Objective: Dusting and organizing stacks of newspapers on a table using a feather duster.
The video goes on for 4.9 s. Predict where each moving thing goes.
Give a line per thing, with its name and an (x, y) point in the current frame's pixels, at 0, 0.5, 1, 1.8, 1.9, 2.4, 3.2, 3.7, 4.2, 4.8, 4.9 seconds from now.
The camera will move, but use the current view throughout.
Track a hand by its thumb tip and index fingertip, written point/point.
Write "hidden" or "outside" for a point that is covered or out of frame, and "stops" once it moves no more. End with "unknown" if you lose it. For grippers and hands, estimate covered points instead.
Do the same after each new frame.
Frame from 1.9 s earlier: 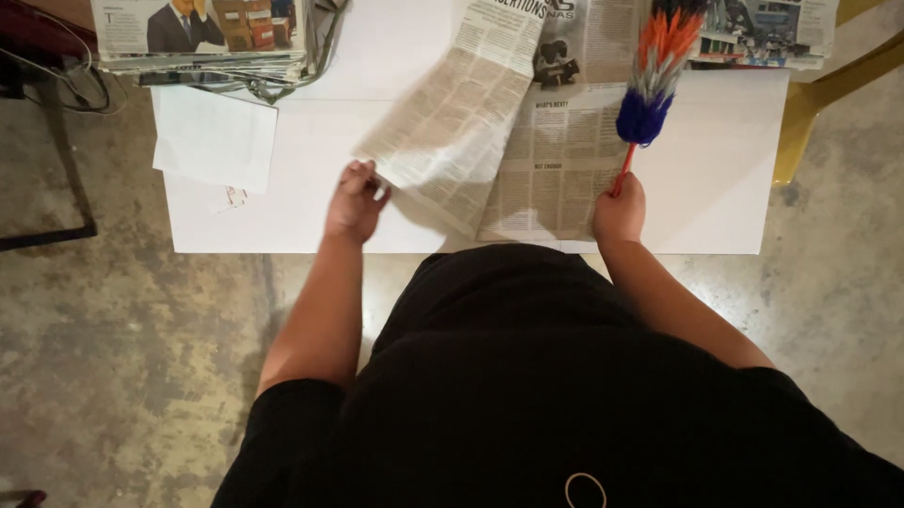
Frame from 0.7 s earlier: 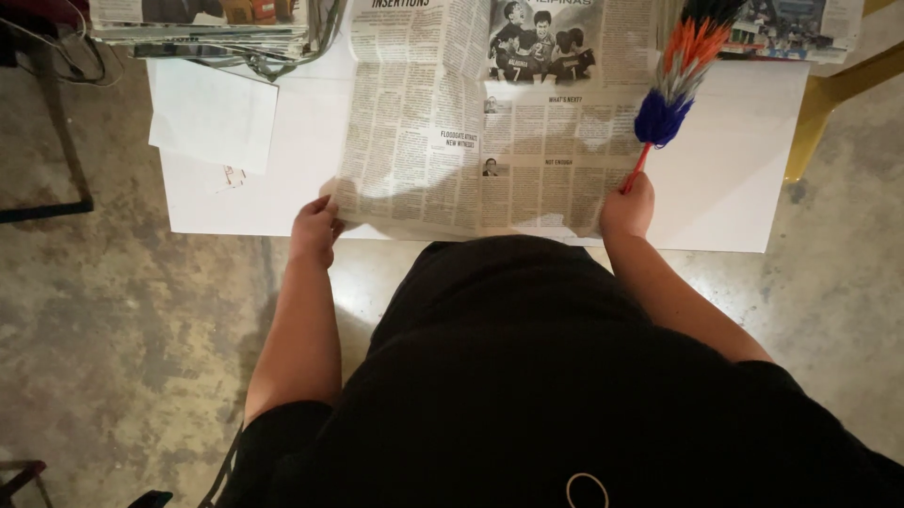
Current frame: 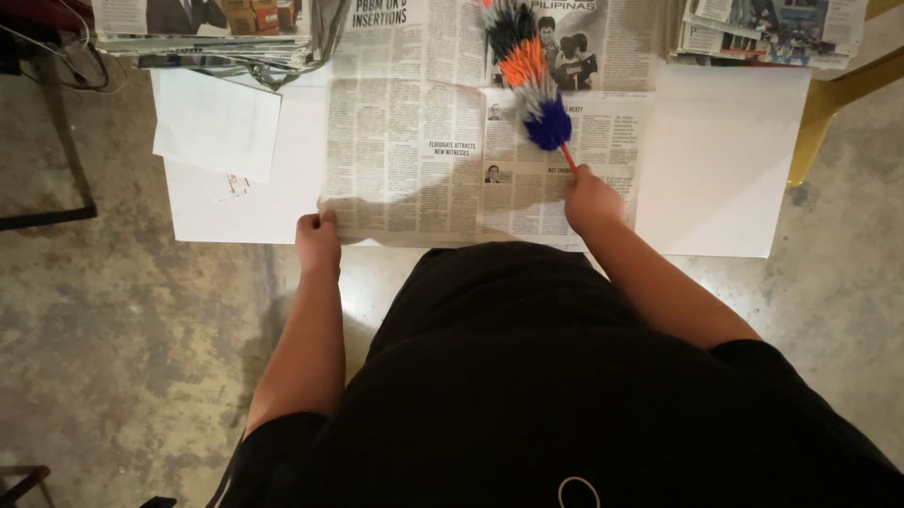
multicolored feather duster: (535, 96) (533, 92) (494, 135) (489, 27) outside (441, 60) outside (455, 203) (596, 19) (665, 77) (581, 126)
left hand: (330, 211)/(326, 218) (341, 213)/(322, 200) (405, 145)/(398, 104) (465, 257)/(482, 236) (464, 258)/(480, 235) (424, 273)/(429, 230) (422, 280)/(429, 231) (426, 273)/(426, 229) (449, 245)/(450, 205) (514, 249)/(512, 200) (517, 248)/(512, 199)
right hand: (572, 183)/(578, 181) (568, 183)/(575, 186) (573, 211)/(579, 210) (606, 77)/(596, 67) (601, 63)/(596, 57) (570, 77)/(563, 74) (584, 40)/(579, 39) (572, 185)/(564, 185) (636, 137)/(635, 138) (692, 184)/(692, 188) (666, 207)/(664, 211)

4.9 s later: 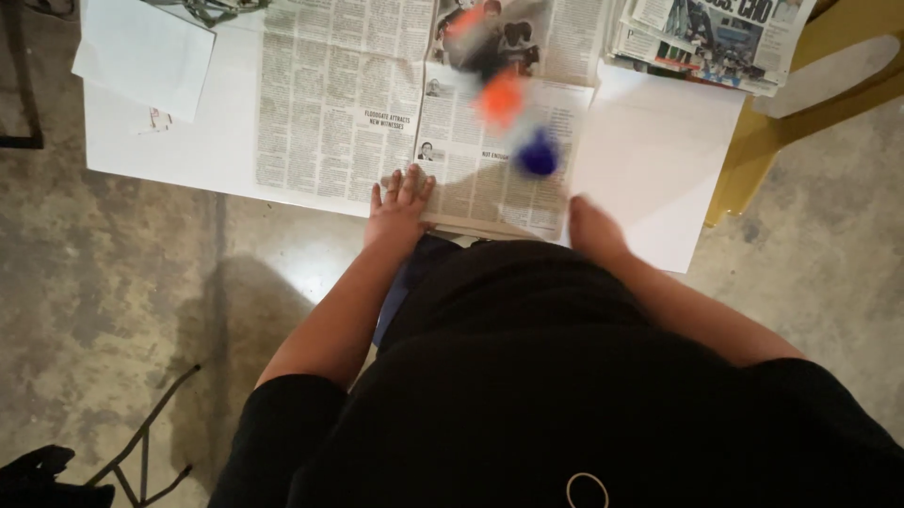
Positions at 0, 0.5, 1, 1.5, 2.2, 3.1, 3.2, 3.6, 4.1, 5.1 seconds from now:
multicolored feather duster: (508, 113) (585, 128) (616, 146) (509, 203) (636, 157) (687, 105) (688, 106) (718, 112) (710, 107) (715, 105)
open newspaper: (422, 90) (422, 90) (422, 90) (422, 90) (422, 90) (422, 90) (422, 90) (416, 93) (415, 100) (413, 107)
left hand: (433, 228)/(431, 176) (440, 221)/(444, 174) (480, 222)/(491, 203) (473, 222)/(472, 214) (484, 222)/(487, 218) (502, 228)/(504, 206) (520, 235)/(526, 195) (513, 218)/(518, 214) (504, 198)/(503, 197) (494, 183)/(475, 189)
right hand: (582, 205)/(583, 210) (616, 236)/(620, 239) (640, 247)/(643, 254) (599, 259)/(598, 262) (661, 265)/(663, 263) (672, 233)/(666, 239) (672, 234)/(666, 240) (690, 242)/(681, 249) (689, 237)/(680, 243) (694, 240)/(688, 246)

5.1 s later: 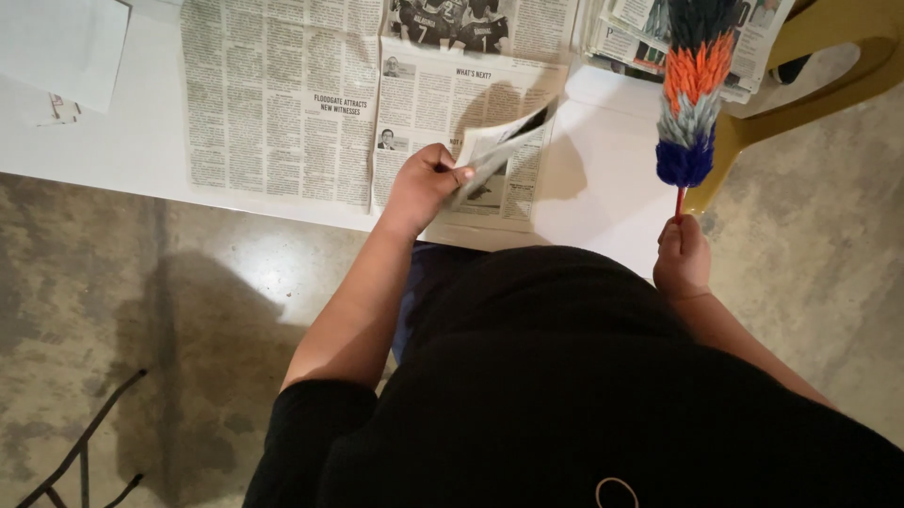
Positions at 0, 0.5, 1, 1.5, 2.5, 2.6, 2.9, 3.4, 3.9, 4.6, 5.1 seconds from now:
multicolored feather duster: (694, 87) (693, 89) (509, 39) (495, 52) (330, 125) (329, 105) outside (313, 140) outside outside outside
open newspaper: (380, 87) (400, 77) (377, 45) (380, 47) (382, 24) stops
left hand: (470, 171)/(450, 178) (281, 105)/(278, 110) (208, 152)/(197, 143) (192, 152)/(194, 158) (305, 215)/(317, 167) (306, 219)/(316, 165) (326, 220)/(314, 169) (299, 222)/(312, 165) stops
right hand: (673, 226)/(666, 232) (668, 225)/(662, 228) (550, 175)/(552, 176) (526, 180)/(536, 174) (462, 101)/(451, 95) (461, 68)/(452, 63) outside (449, 80)/(442, 79) (492, 13)/(490, 14) outside (597, 82)/(598, 83)

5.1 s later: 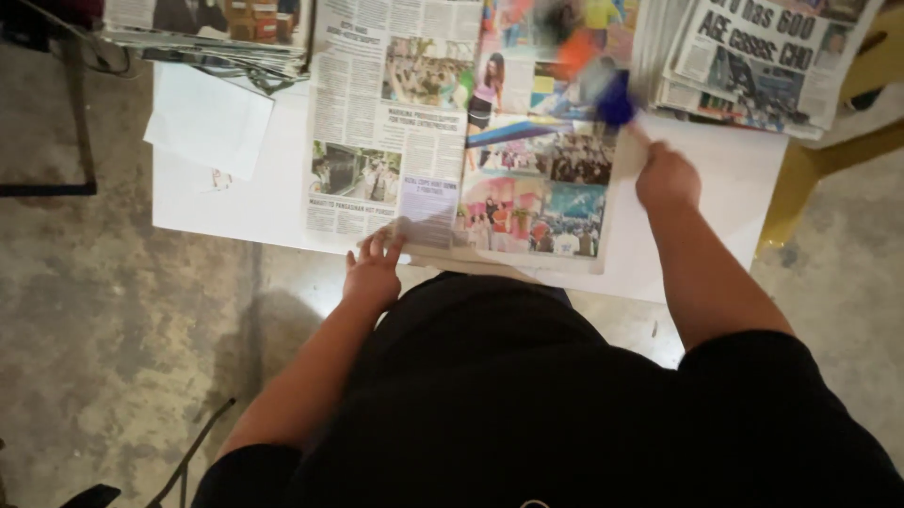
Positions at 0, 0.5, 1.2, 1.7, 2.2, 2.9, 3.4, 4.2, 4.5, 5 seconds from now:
multicolored feather duster: (586, 68) (488, 187) (654, 227) (659, 219) (674, 198) (682, 200) (679, 201) (684, 202) (682, 200) (641, 185)
left hand: (389, 276)/(401, 234) (394, 276)/(395, 233) (522, 258)/(544, 248) (522, 271)/(526, 266) (526, 256)/(514, 255) (524, 249)/(516, 241) (533, 254)/(521, 249) (500, 214)/(485, 215) (461, 201)/(456, 201) (345, 208)/(341, 207)
right hand: (642, 160)/(644, 159) (566, 254)/(565, 251) (674, 331)/(676, 332) (703, 318)/(705, 320) (706, 307)/(706, 310) (707, 309)/(707, 314) (706, 310)/(706, 315) (705, 311)/(705, 315) (703, 309)/(705, 315) (665, 296)/(667, 300)

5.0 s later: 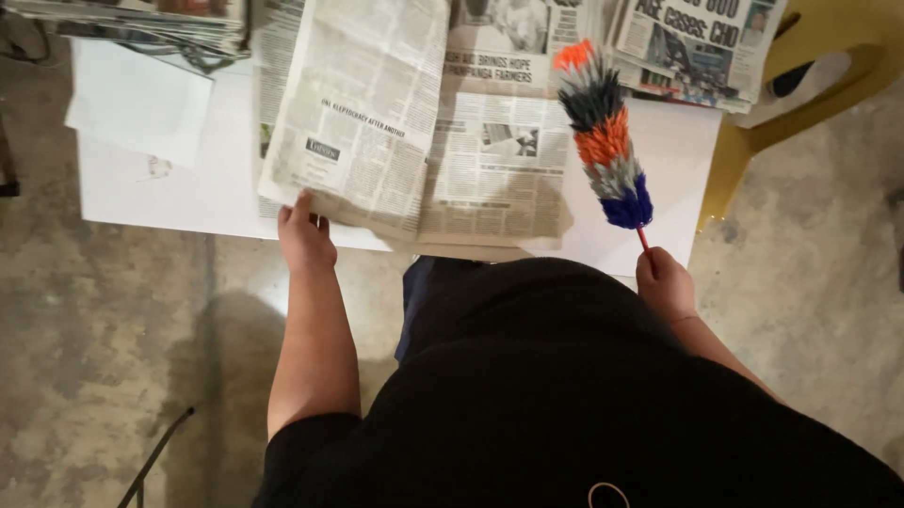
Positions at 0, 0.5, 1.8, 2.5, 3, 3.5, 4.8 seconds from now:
multicolored feather duster: (607, 150) (513, 128) outside outside (344, 197) outside (633, 157)
left hand: (305, 194)/(301, 194) (299, 210)/(297, 216) (299, 231)/(298, 224) (301, 226)/(295, 232) (334, 247)/(320, 217) (346, 259)/(347, 216) (399, 238)/(409, 214)
right hand: (642, 257)/(643, 263) (572, 225)/(578, 232) (546, 33)/(541, 26) (536, 75)/(531, 66) (459, 183)/(459, 185) (551, 87)/(547, 93) (662, 252)/(665, 255)

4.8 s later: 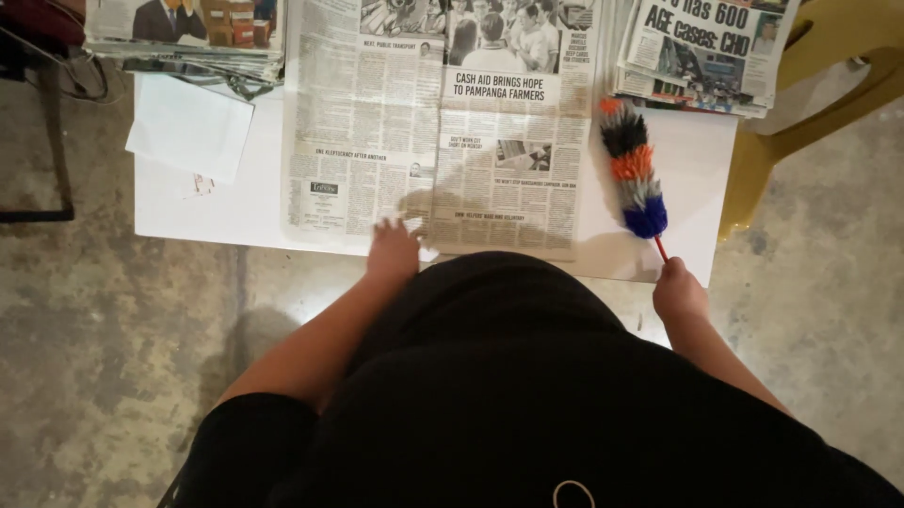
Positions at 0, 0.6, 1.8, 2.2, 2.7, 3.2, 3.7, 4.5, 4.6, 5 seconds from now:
multicolored feather duster: (636, 175) (633, 199) (638, 189) (632, 189) (636, 187) (638, 188) (607, 178) (459, 157) (467, 154) (508, 129)
open newspaper: (439, 113) (439, 113) (441, 137) (446, 145) (445, 146) (445, 141) (445, 138) (442, 123) (444, 123) (435, 123)
left hand: (410, 250)/(420, 228) (503, 259)/(515, 235) (481, 233)/(472, 231) (484, 228)/(479, 227) (490, 234)/(478, 232) (498, 222)/(487, 220) (431, 193)/(422, 187) (298, 225)/(292, 225) stops
right hand: (665, 267)/(668, 270) (676, 291)/(678, 293) (689, 279)/(690, 282) (683, 276)/(683, 280) (683, 278)/(684, 283) (682, 277)/(681, 280) (657, 268)/(657, 268) (538, 224)/(543, 222) (541, 226)/(544, 221) (547, 224)/(557, 222)

